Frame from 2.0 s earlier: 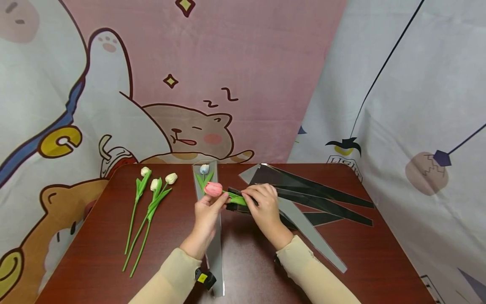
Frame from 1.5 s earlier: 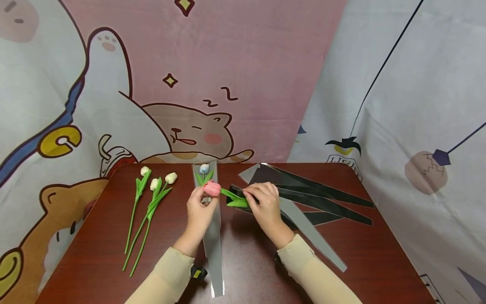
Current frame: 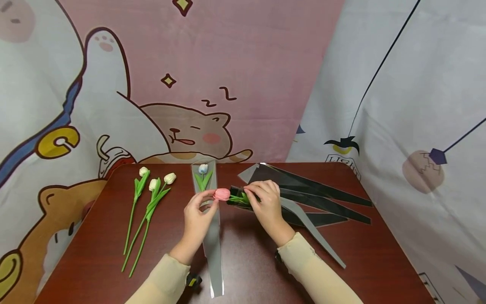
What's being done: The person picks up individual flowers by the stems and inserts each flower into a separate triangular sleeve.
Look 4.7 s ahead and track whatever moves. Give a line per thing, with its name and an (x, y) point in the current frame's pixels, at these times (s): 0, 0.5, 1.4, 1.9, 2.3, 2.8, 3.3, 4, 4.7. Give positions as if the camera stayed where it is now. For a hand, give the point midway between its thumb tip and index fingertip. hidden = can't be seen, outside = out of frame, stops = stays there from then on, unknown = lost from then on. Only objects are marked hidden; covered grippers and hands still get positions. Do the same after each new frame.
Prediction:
pink tulip: (241, 200) (241, 201) (238, 199) (239, 200) (239, 203) (237, 200) (245, 199) (251, 193) (244, 174)
black triangular flower sleeve: (289, 217) (289, 217) (288, 215) (288, 215) (288, 215) (287, 215) (288, 215) (270, 210) (253, 201)
gray triangular flower sleeve: (296, 209) (296, 209) (296, 209) (296, 209) (296, 209) (296, 209) (296, 209) (296, 209) (276, 263)
left hand: (219, 196) (220, 199) (231, 203) (231, 205) (228, 210) (237, 209) (234, 202) (223, 191) (234, 187)
right hand: (246, 189) (246, 190) (242, 191) (243, 190) (244, 189) (240, 191) (246, 186) (259, 187) (253, 170)

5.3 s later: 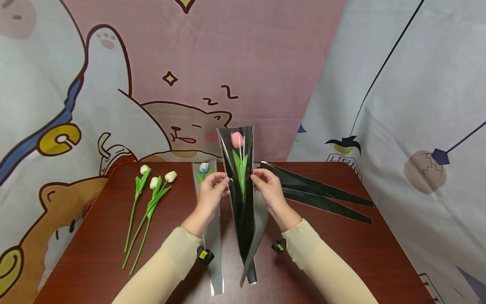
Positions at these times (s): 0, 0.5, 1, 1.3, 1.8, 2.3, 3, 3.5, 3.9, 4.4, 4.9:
pink tulip: (241, 172) (237, 180) (230, 185) (229, 186) stops
black triangular flower sleeve: (244, 205) (238, 215) (232, 219) (232, 221) (231, 219) (229, 219) stops
gray triangular flower sleeve: (260, 220) (257, 223) (252, 227) (251, 227) (247, 229) (247, 229) (248, 227) (269, 225) (284, 220) (292, 214) (294, 209)
left hand: (230, 178) (226, 184) (220, 188) (221, 190) (220, 191) (223, 189) (221, 191) (216, 193) (202, 192) (193, 193) (199, 197)
right hand: (254, 175) (249, 182) (241, 187) (239, 190) (237, 189) (236, 187) (249, 228) (264, 229) (278, 222) (294, 215) (300, 211)

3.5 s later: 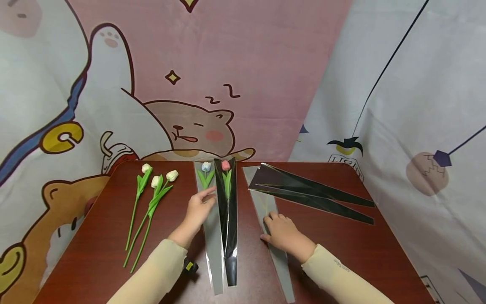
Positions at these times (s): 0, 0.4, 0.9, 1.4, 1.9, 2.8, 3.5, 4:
gray triangular flower sleeve: (270, 225) (285, 221) (294, 214) (295, 209) (299, 210) stops
left hand: (217, 193) (203, 192) (195, 192) (200, 196) (232, 207) (251, 210) (254, 210) (252, 204)
right hand: (265, 229) (279, 222) (295, 215) (301, 212) (286, 219) (262, 211) (260, 211) (258, 208)

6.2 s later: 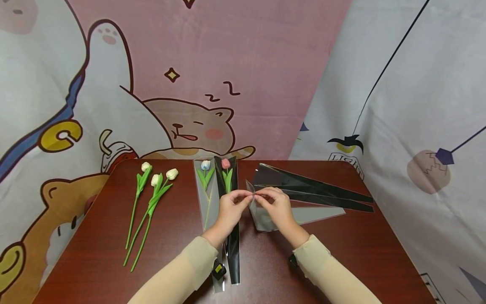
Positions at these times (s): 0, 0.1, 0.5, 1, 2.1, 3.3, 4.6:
left hand: (255, 196) (255, 196) (252, 196) (250, 198) (250, 199) (242, 198) (242, 199)

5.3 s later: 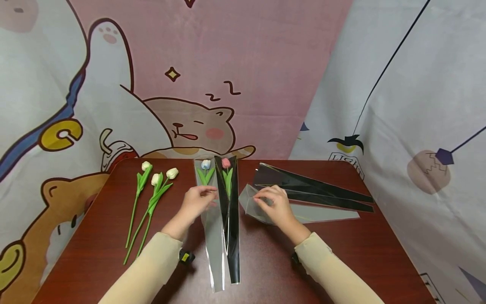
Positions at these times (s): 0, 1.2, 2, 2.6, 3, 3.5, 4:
white tulip: (137, 196) (137, 196) (127, 183) (128, 168) (133, 169) (144, 172) (154, 175)
left hand: (217, 192) (133, 213) (130, 199) (145, 187) (157, 188) (173, 187) (185, 186)

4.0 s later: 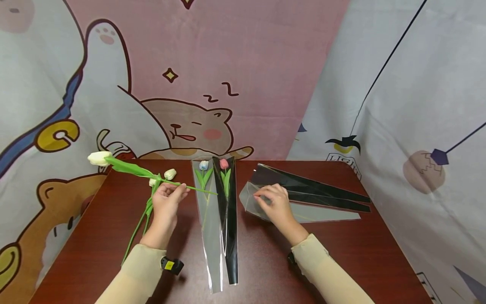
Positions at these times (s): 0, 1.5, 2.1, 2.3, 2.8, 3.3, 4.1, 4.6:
white tulip: (152, 177) (192, 176) (202, 180) (205, 182) (206, 184) (207, 185) (216, 187) (214, 189)
left hand: (183, 187) (219, 190) (226, 191) stops

